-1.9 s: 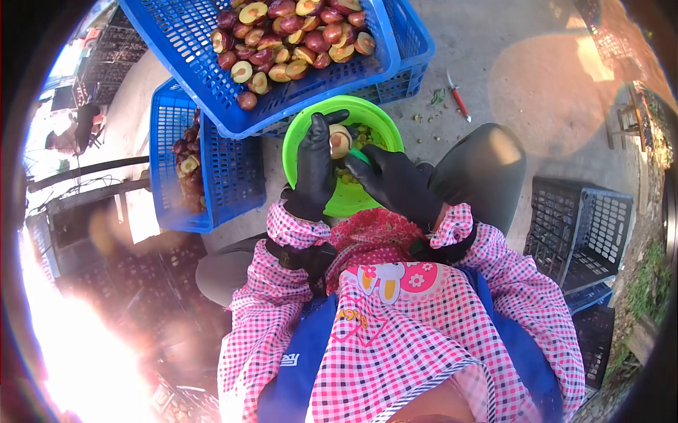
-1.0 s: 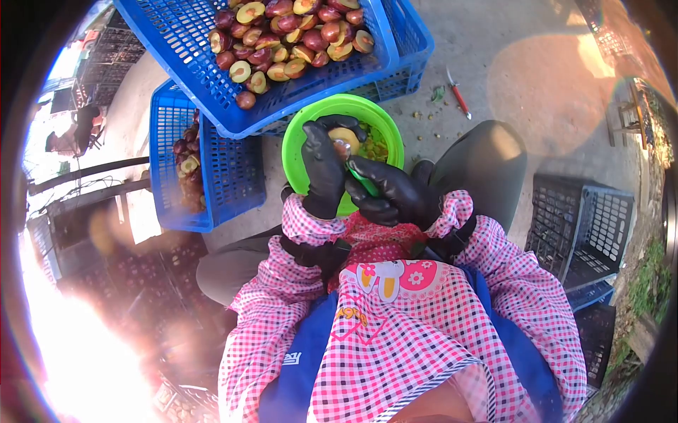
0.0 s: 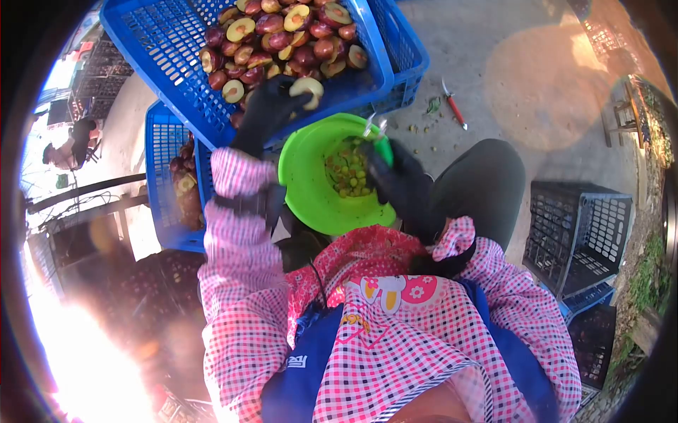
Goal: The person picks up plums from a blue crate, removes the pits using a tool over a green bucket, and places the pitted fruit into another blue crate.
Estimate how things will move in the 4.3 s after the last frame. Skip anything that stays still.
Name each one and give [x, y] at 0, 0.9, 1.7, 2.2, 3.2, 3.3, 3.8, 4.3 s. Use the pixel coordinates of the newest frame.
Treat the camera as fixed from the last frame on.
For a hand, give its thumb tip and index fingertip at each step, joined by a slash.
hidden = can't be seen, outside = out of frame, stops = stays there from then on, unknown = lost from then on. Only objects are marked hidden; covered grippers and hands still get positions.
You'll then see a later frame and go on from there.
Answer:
green-handled pitting tool: [380, 142] [347, 191] [346, 194] [343, 180] [355, 179] [350, 181] [348, 187] [349, 207]
plum half: [290, 143] [333, 212] hidden hidden hidden hidden hidden hidden
plum half: [307, 92] [330, 179] [297, 167] hidden hidden hidden hidden hidden
plum half: hidden hidden hidden hidden [319, 171] [325, 171] [330, 174] [336, 179]
left hand: [310, 105]/[306, 91] [303, 167]/[334, 161] [266, 161]/[269, 158] [281, 95]/[277, 87] [338, 179]/[322, 150] [338, 180]/[321, 152] [334, 165]/[314, 140] [287, 151]/[340, 154]
right hand: [364, 159]/[365, 158] [346, 207]/[358, 193] [354, 199]/[352, 229] [344, 194]/[345, 214] [352, 196]/[368, 187] [350, 198]/[365, 190] [345, 200]/[358, 195] [352, 196]/[358, 231]

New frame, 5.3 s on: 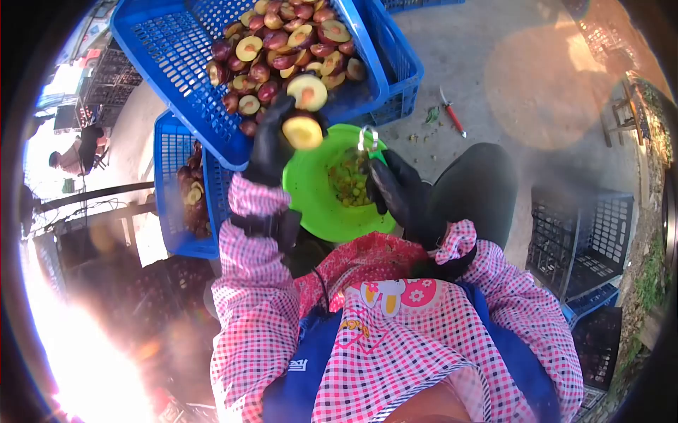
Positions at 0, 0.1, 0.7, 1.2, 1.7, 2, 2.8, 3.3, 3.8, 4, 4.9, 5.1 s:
green-handled pitting tool: [370, 151] [363, 160] [349, 188] [344, 200] [343, 211] [339, 199] [351, 182] [344, 190] [339, 200] [347, 208] [353, 169] [346, 179]
plum half: [302, 132] [316, 174] [335, 214] [337, 218] [264, 201] hidden hidden hidden hidden hidden hidden hidden
plum half: [307, 93] [319, 136] [329, 178] [336, 185] [238, 169] hidden hidden hidden hidden hidden hidden hidden
plum half: hidden hidden hidden hidden hidden hidden [330, 174] [326, 181] [331, 185] [335, 177] [280, 144] [316, 193]
plum half: hidden hidden hidden hidden hidden hidden hidden hidden hidden hidden [284, 113] [321, 161]
left hand: [295, 101]/[315, 96] [294, 134]/[321, 128] [304, 167]/[337, 161] [314, 182]/[342, 167] [232, 169]/[229, 163] [262, 104]/[244, 87] [311, 167]/[329, 161] [299, 164]/[331, 156] [299, 159]/[343, 167] [297, 165]/[344, 158] [272, 120]/[288, 114] [321, 181]/[322, 160]
right hand: [367, 166]/[364, 180] [360, 174]/[365, 174] [346, 201]/[359, 195] [349, 201]/[359, 229] [343, 210]/[354, 237] [336, 206]/[350, 221] [348, 198]/[361, 191] [340, 205]/[352, 198] [342, 204]/[353, 222] [350, 197]/[363, 235] [350, 179]/[351, 193] [346, 194]/[354, 188]

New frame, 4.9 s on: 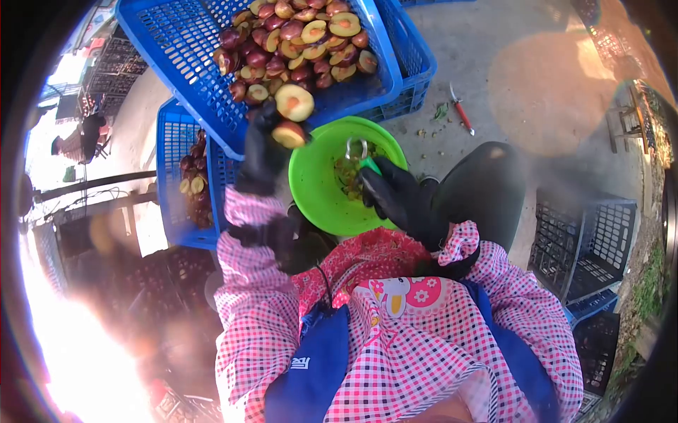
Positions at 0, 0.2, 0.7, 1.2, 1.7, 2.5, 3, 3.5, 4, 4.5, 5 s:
green-handled pitting tool: [366, 162] [357, 172] [354, 183] [352, 192] [352, 204] [359, 168] [357, 184] [353, 189] [352, 211] [348, 197] [352, 176]
plum half: [289, 134] [325, 186] [337, 204] [338, 213] [303, 189] hidden hidden hidden hidden hidden hidden
plum half: [295, 103] [331, 153] [341, 172] [348, 180] [294, 154] hidden hidden hidden hidden hidden hidden
plum half: hidden hidden hidden hidden hidden [272, 68] [331, 176] [343, 177] [337, 165] hidden hidden
left hand: [282, 108]/[298, 104] [331, 173]/[332, 151] [309, 153]/[350, 160] [322, 156]/[357, 166] [261, 149]/[280, 149] [282, 68]/[270, 63] [305, 158]/[338, 156] [314, 156]/[346, 161] [298, 147]/[330, 148] [271, 85]/[269, 67] [306, 138]/[298, 112]
right hand: [362, 172]/[361, 186] [357, 187]/[364, 182] [353, 198]/[362, 191] [359, 195]/[367, 220] [355, 197]/[354, 228] [359, 176]/[356, 196] [355, 199]/[367, 192] [351, 201]/[360, 212] [361, 195]/[359, 233] [344, 209]/[354, 210] [348, 191]/[352, 193]

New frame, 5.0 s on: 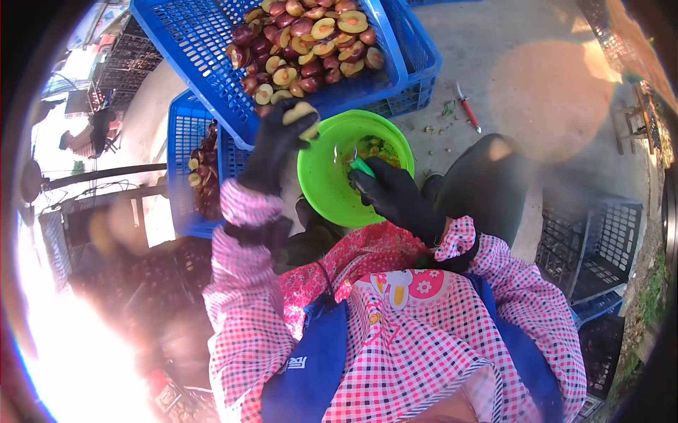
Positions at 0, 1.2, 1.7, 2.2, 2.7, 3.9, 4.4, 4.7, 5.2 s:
green-handled pitting tool: [358, 165] [356, 177] [358, 202] [352, 181] [359, 173] [365, 187] [358, 185] [350, 176] [355, 167]
plum half: [302, 119] [337, 169] [343, 175] hidden hidden hidden hidden hidden hidden
left hand: [314, 127]/[307, 103] [299, 144]/[342, 143] [291, 140]/[349, 156] [189, 154]/[189, 153] [310, 83]/[318, 73] [320, 139]/[362, 139] [189, 157]/[170, 161] [266, 92]/[257, 81] [312, 129]/[324, 124]
right hand: [354, 178]/[358, 181] [353, 195]/[356, 188] [358, 195]/[364, 226] [357, 185]/[362, 212] [359, 180]/[362, 202] [370, 175]/[373, 215] [363, 181]/[363, 213] [357, 180]/[358, 208] [353, 181]/[357, 181]

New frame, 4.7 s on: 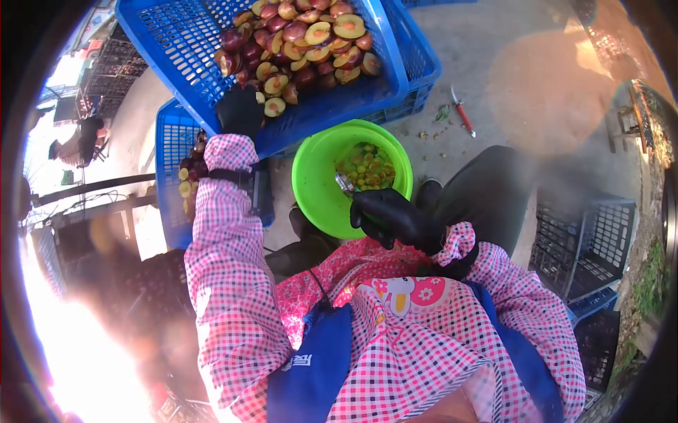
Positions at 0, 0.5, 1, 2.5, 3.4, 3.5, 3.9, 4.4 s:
green-handled pitting tool: [352, 194] [356, 182] [357, 186] [352, 197] [352, 196] [353, 193] [355, 196] [361, 217]
plum half: hidden [322, 164] [343, 173] hidden hidden hidden hidden hidden
plum half: hidden hidden hidden hidden [335, 184] [335, 184] [341, 184] [337, 166]
left hand: [258, 100]/[248, 89] [311, 144]/[323, 137] [315, 152]/[346, 149] [259, 92]/[253, 79] [302, 155]/[342, 163] [306, 156]/[343, 163] [301, 146]/[342, 157] [289, 149]/[327, 150]
right hand: [360, 197]/[360, 225] [355, 198]/[357, 197] [356, 206]/[357, 199] [349, 209]/[355, 208] [351, 210]/[360, 203] [351, 208]/[359, 202] [352, 208]/[360, 212] [367, 204]/[371, 245]

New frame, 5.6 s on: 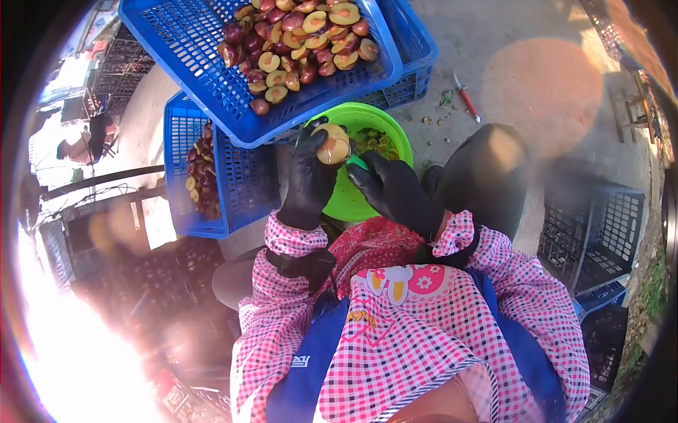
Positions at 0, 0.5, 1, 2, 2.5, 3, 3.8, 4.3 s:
green-handled pitting tool: [354, 160] [352, 165] [354, 186] [348, 161] [350, 168] [353, 182] [349, 171] [350, 159]
plum half: [332, 144] [341, 149] [298, 145] hidden hidden hidden hidden hidden
plum half: hidden hidden hidden [325, 148] [334, 154] [339, 156] hidden hidden
left hand: [324, 138]/[335, 126] [309, 130]/[341, 127] [294, 143]/[273, 133] [315, 129]/[325, 116] [314, 132]/[343, 130] [298, 121]/[351, 146] [303, 85]/[299, 68] [306, 123]/[333, 121]
right hand: [350, 175]/[359, 165] [347, 176]/[351, 180] [358, 179]/[359, 214] [347, 174]/[353, 168] [344, 180]/[353, 171] [356, 173]/[361, 205] [355, 175]/[350, 204] [346, 172]/[354, 170]

